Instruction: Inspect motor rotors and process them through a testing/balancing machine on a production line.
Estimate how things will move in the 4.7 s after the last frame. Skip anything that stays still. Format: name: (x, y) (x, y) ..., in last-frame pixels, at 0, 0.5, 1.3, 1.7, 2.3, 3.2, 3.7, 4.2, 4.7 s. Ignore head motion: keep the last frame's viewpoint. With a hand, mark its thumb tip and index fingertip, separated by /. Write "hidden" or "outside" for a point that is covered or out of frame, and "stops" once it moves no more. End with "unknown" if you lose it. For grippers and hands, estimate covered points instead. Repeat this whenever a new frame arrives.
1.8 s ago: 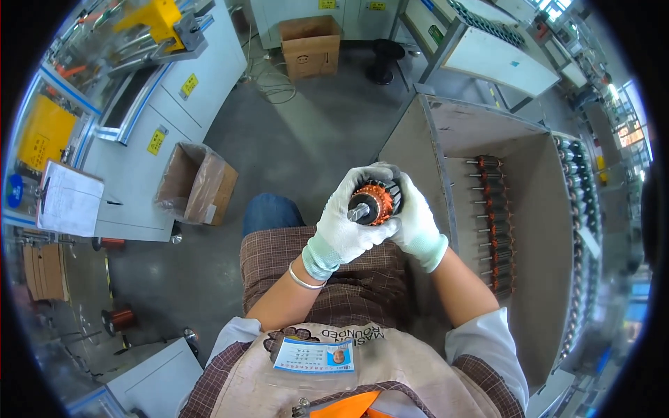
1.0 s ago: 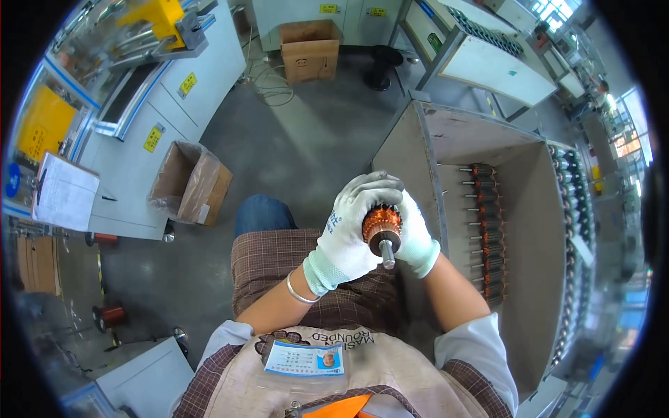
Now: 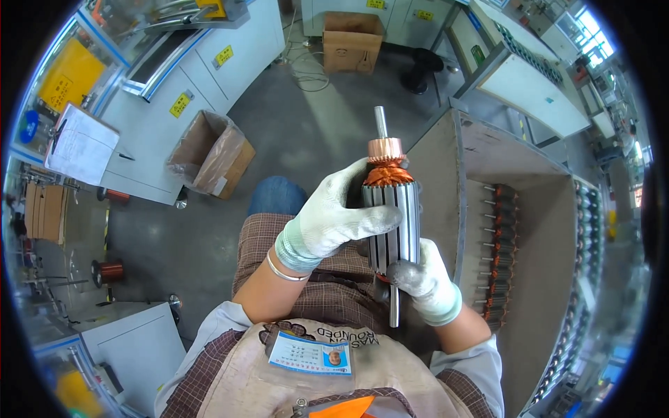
copper-wound motor rotor: (391, 217) (444, 186) (459, 155) (424, 170) (466, 142) (555, 256) (501, 324) (494, 334) (499, 322)
left hand: (401, 214)/(403, 166) (404, 194)/(400, 166) (393, 184)/(387, 145) (392, 191)/(381, 152) (402, 205)/(364, 146) (471, 277)/(494, 258) (460, 279)/(477, 269) (460, 281)/(476, 269) (461, 285)/(476, 270)
right hand: (383, 271)/(373, 253) (418, 240)/(375, 250) (431, 209)/(377, 233) (422, 212)/(370, 252) (432, 209)/(390, 217) (517, 260)/(487, 256) (491, 334)/(475, 332) (478, 337)/(474, 346) (431, 222)/(421, 222)

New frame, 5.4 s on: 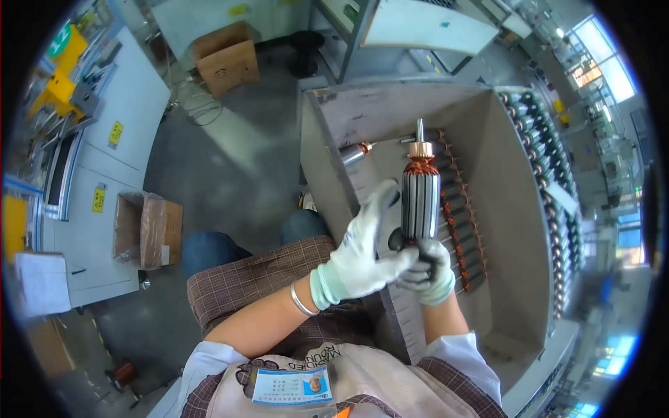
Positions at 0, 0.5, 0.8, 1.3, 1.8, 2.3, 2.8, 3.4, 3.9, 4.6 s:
copper-wound motor rotor: (420, 204) (217, 244) (222, 259) (244, 257) (242, 257) (238, 262) (245, 275) (262, 278) (234, 276) (202, 293)
left hand: (409, 246)/(410, 200) (270, 238)/(238, 189) (266, 262)/(233, 217) (279, 262)/(253, 220) (279, 264)/(253, 221) (280, 270)/(253, 227) (284, 278)/(258, 237) (290, 277)/(264, 242) (275, 286)/(245, 230) (214, 272)/(226, 204)
right hand: (428, 237)/(406, 246) (255, 279)/(253, 230) (242, 276)/(236, 221) (260, 267)/(249, 220) (262, 261)/(256, 210) (260, 255)/(254, 208) (263, 256)/(250, 213) (275, 276)/(264, 230) (259, 290)/(248, 245) (254, 312)/(250, 296)

